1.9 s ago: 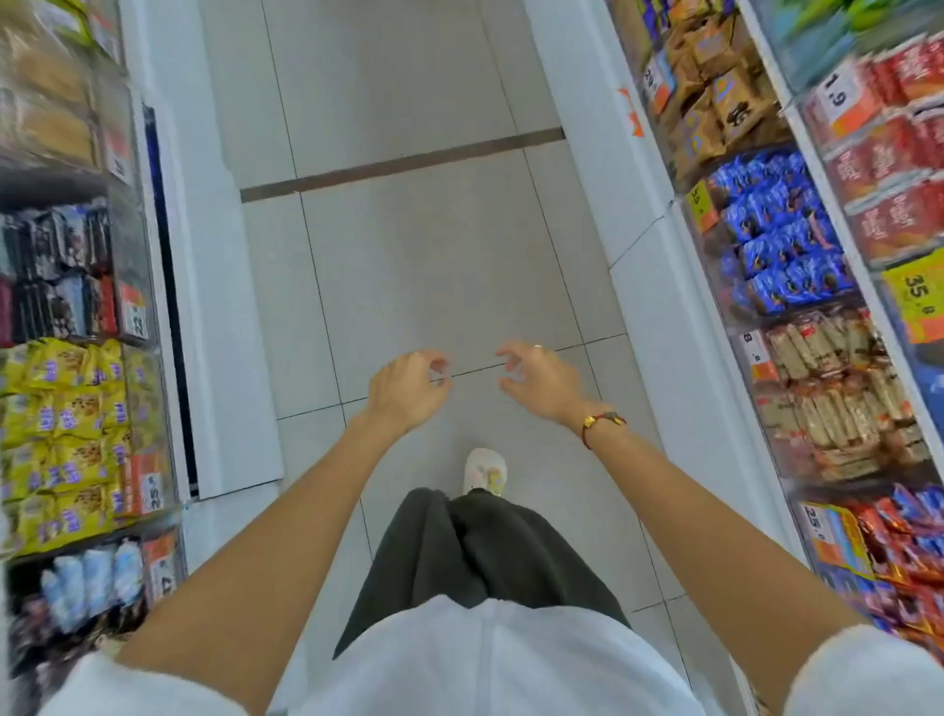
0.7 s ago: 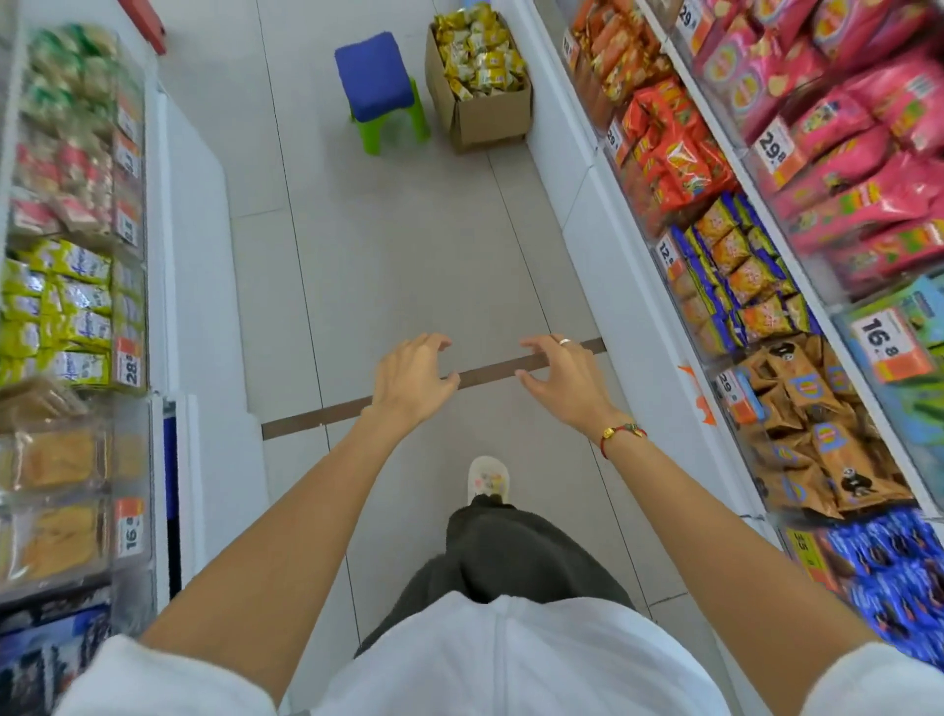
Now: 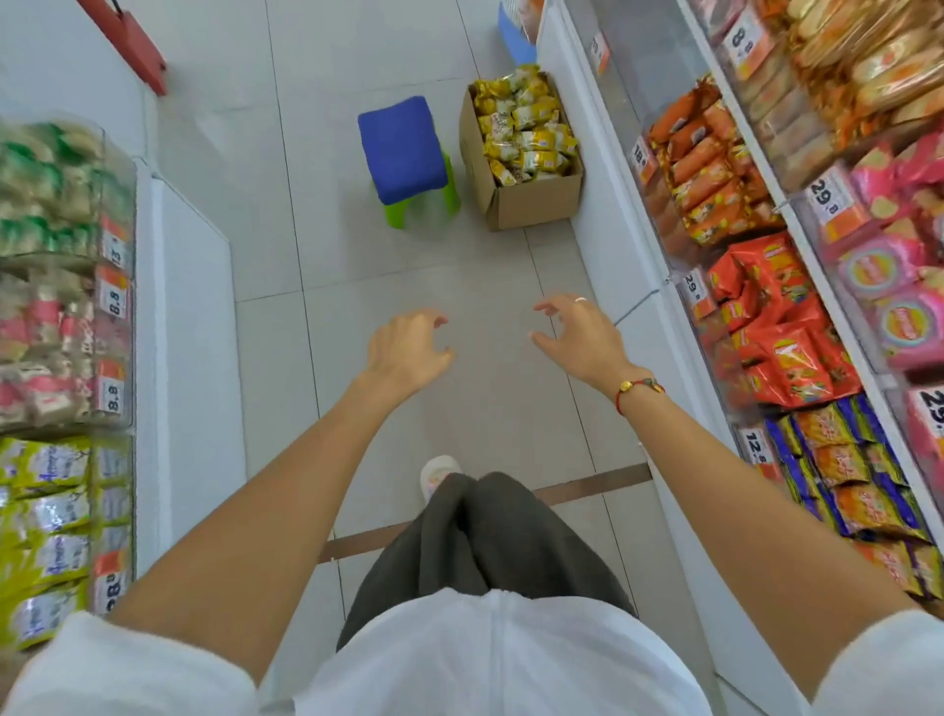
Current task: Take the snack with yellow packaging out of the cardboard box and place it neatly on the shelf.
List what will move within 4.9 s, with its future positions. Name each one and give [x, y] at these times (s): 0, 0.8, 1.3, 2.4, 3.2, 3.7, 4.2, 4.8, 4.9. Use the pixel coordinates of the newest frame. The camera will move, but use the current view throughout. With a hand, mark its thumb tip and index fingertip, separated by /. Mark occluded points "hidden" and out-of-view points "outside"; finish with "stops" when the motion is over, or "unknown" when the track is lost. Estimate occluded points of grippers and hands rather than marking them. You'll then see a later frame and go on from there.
left hand: [449, 348]/[444, 319] [422, 49]/[420, 44] outside outside [529, 39]/[538, 47] [534, 76]/[540, 81] [527, 53]/[537, 57] [542, 85]/[554, 85] [536, 86]/[548, 87]
right hand: [533, 332]/[538, 307] [503, 69]/[507, 56] outside outside [537, 67]/[550, 70] [538, 106]/[543, 108] [525, 101]/[532, 102] [522, 111]/[546, 102] [516, 116]/[545, 103]

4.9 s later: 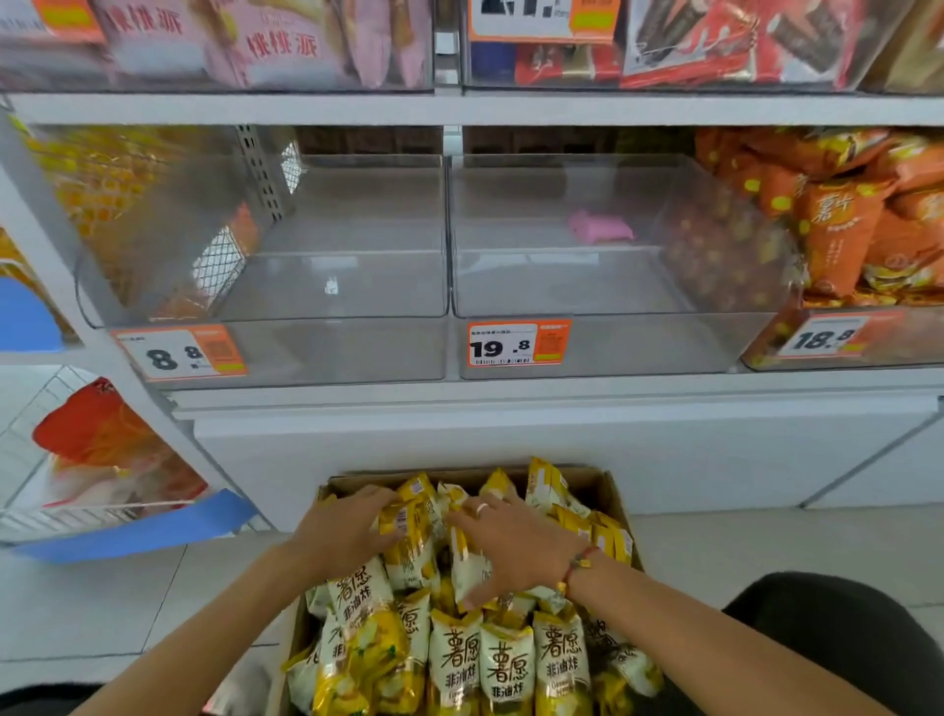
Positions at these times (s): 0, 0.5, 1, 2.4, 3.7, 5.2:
yellow and white snack packet: [469, 561] [475, 552] [505, 498] [408, 507] [501, 310] [484, 199]
yellow and white snack packet: hidden hidden hidden [511, 499] [566, 346] [487, 241]
left hand: [410, 520]/[407, 487] [419, 521]/[414, 483] [474, 519]/[470, 435] [406, 471]/[419, 480] [510, 306]/[505, 289] [458, 239]/[453, 207]
right hand: [464, 598]/[444, 507] [461, 590]/[471, 498] [523, 460]/[475, 493] [497, 498]/[498, 479] [569, 395]/[558, 319] [478, 260]/[497, 220]

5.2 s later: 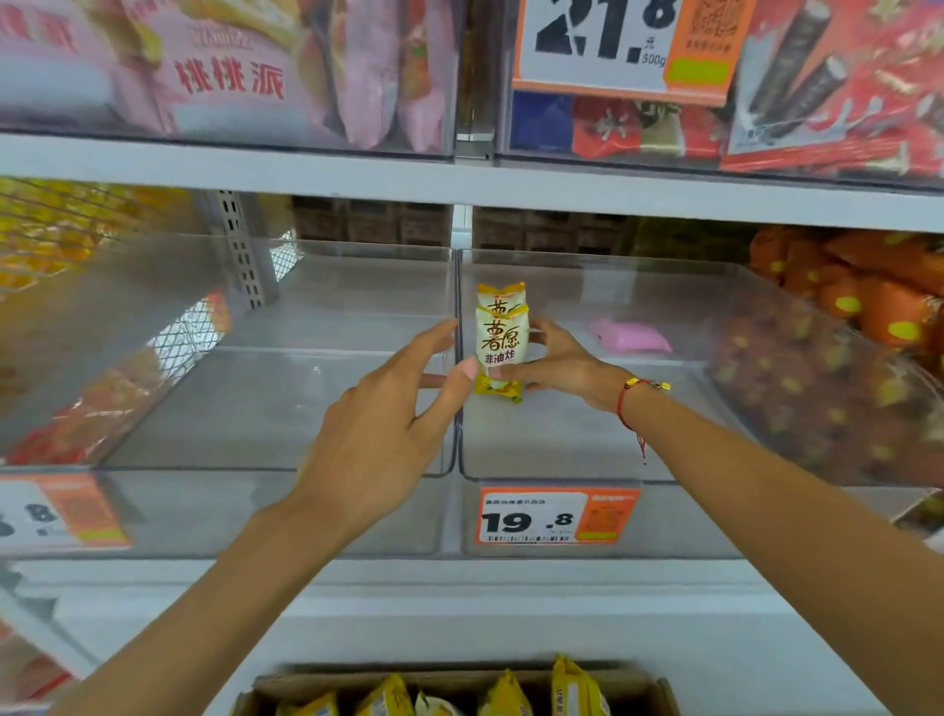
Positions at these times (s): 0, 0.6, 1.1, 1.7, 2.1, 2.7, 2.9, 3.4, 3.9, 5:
yellow and white snack packet: hidden hidden hidden hidden hidden outside outside outside outside [591, 338]
yellow and white snack packet: hidden hidden hidden outside outside outside outside [549, 713] outside [750, 350]
left hand: [477, 363]/[467, 312] [522, 414]/[472, 308] [522, 414]/[473, 305] [449, 444]/[433, 381] outside/[373, 711] outside outside outside/[423, 691] outside [627, 322]/[601, 291]
right hand: [490, 371]/[513, 324] [482, 368]/[497, 344] [486, 357]/[506, 339] [582, 429]/[560, 406] outside outside outside outside/[573, 706] outside [742, 310]/[721, 298]

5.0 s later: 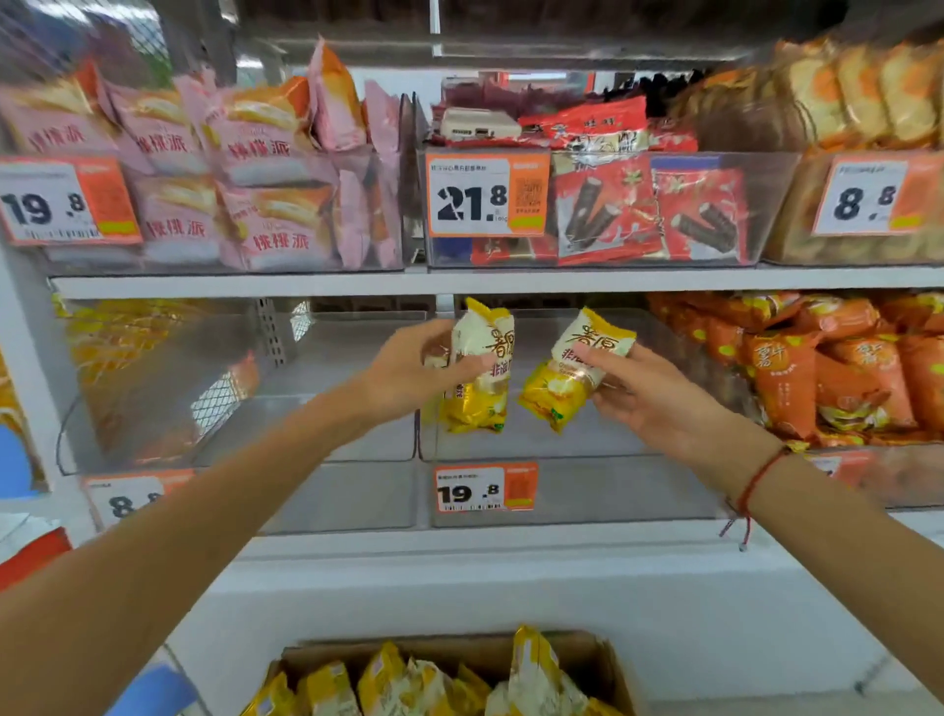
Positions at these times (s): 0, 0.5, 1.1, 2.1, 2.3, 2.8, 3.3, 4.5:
yellow and white snack packet: [479, 366] [465, 409] [456, 380] stops
yellow and white snack packet: [577, 368] [511, 418] [455, 423] [460, 423] [458, 412] stops
yellow and white snack packet: hidden hidden hidden hidden hidden outside outside [383, 589]
yellow and white snack packet: outside outside outside outside outside outside outside [451, 618]
left hand: [498, 356]/[491, 339] [466, 403]/[469, 370] [445, 465]/[426, 387] [446, 469]/[419, 381] [441, 467]/[417, 382] [328, 613]/[345, 587] outside [406, 574]/[397, 534]
right hand: [572, 345]/[572, 338] [504, 415]/[505, 400] [448, 430]/[474, 377] [460, 431]/[474, 385] [470, 406]/[480, 369] [480, 627]/[472, 619] outside [457, 587]/[454, 544]

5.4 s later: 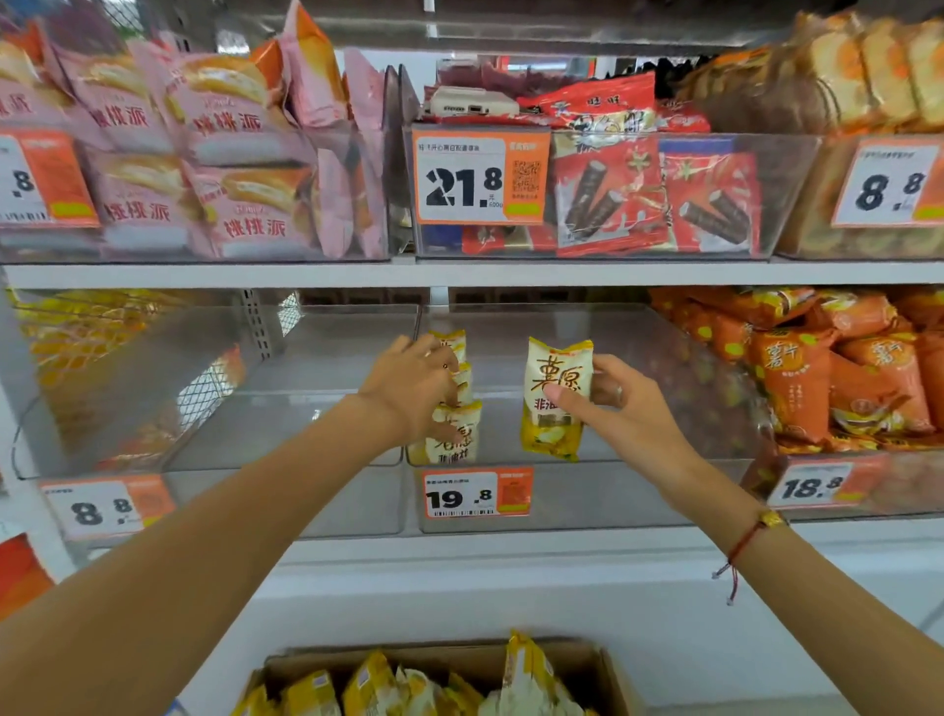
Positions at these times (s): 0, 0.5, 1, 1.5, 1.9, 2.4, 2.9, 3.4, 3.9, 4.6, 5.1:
yellow and white snack packet: [450, 433] [448, 451] [448, 451] [449, 445] [441, 441] stops
yellow and white snack packet: [556, 397] [553, 393] [587, 380] [590, 394] [544, 384] [490, 358] [487, 359] [488, 351] stops
yellow and white snack packet: hidden hidden hidden hidden hidden hidden hidden outside outside outside [362, 680]
yellow and white snack packet: hidden hidden hidden hidden hidden hidden hidden outside outside outside [460, 687]
left hand: [469, 434]/[455, 398] [483, 435]/[488, 345] [498, 397]/[474, 344] [451, 436]/[448, 397] [428, 394]/[425, 351] [419, 398]/[414, 362] [415, 397]/[414, 360] [357, 545]/[363, 501] outside/[288, 699] outside/[294, 705] [344, 631]/[396, 646]
right hand: [546, 389]/[554, 365] [544, 386]/[557, 356] [576, 372]/[586, 347] [581, 389]/[592, 359] [535, 380]/[552, 349] [477, 356]/[510, 339] [479, 363]/[503, 347] [525, 490]/[503, 472] outside/[442, 705] outside/[365, 686] [479, 628]/[471, 650]

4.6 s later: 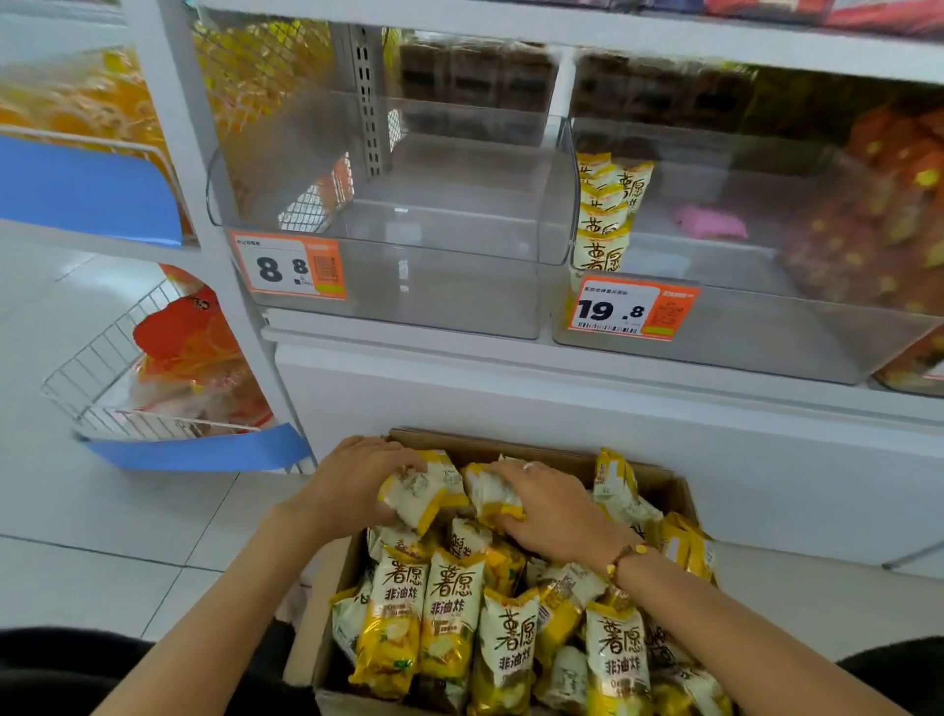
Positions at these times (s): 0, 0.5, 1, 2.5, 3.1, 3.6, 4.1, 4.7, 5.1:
yellow and white snack packet: [422, 492] [518, 436] [601, 394] [632, 211] [640, 185] stops
yellow and white snack packet: [494, 492] [612, 453] [673, 410] [675, 223] [643, 226] stops
yellow and white snack packet: [450, 614] [450, 614] [450, 614] [450, 614] [450, 614] [450, 614] [450, 614] [451, 613] [457, 525]
yellow and white snack packet: hidden hidden hidden hidden hidden hidden [543, 499] [518, 490] [523, 511]
left hand: [414, 512]/[429, 459] [498, 401]/[531, 426] [613, 371]/[602, 370] [647, 199]/[633, 170] [652, 246]/[617, 166] [638, 263]/[584, 165] [515, 349]/[530, 335] [472, 583]/[455, 545] [490, 521]/[464, 493]
right hand: [492, 509]/[484, 458] [636, 413]/[614, 433] [668, 384]/[636, 379] [664, 232]/[663, 214] [620, 235]/[639, 233] [635, 237]/[670, 223] [584, 431]/[579, 434] [482, 546]/[500, 537] [533, 509]/[537, 490]

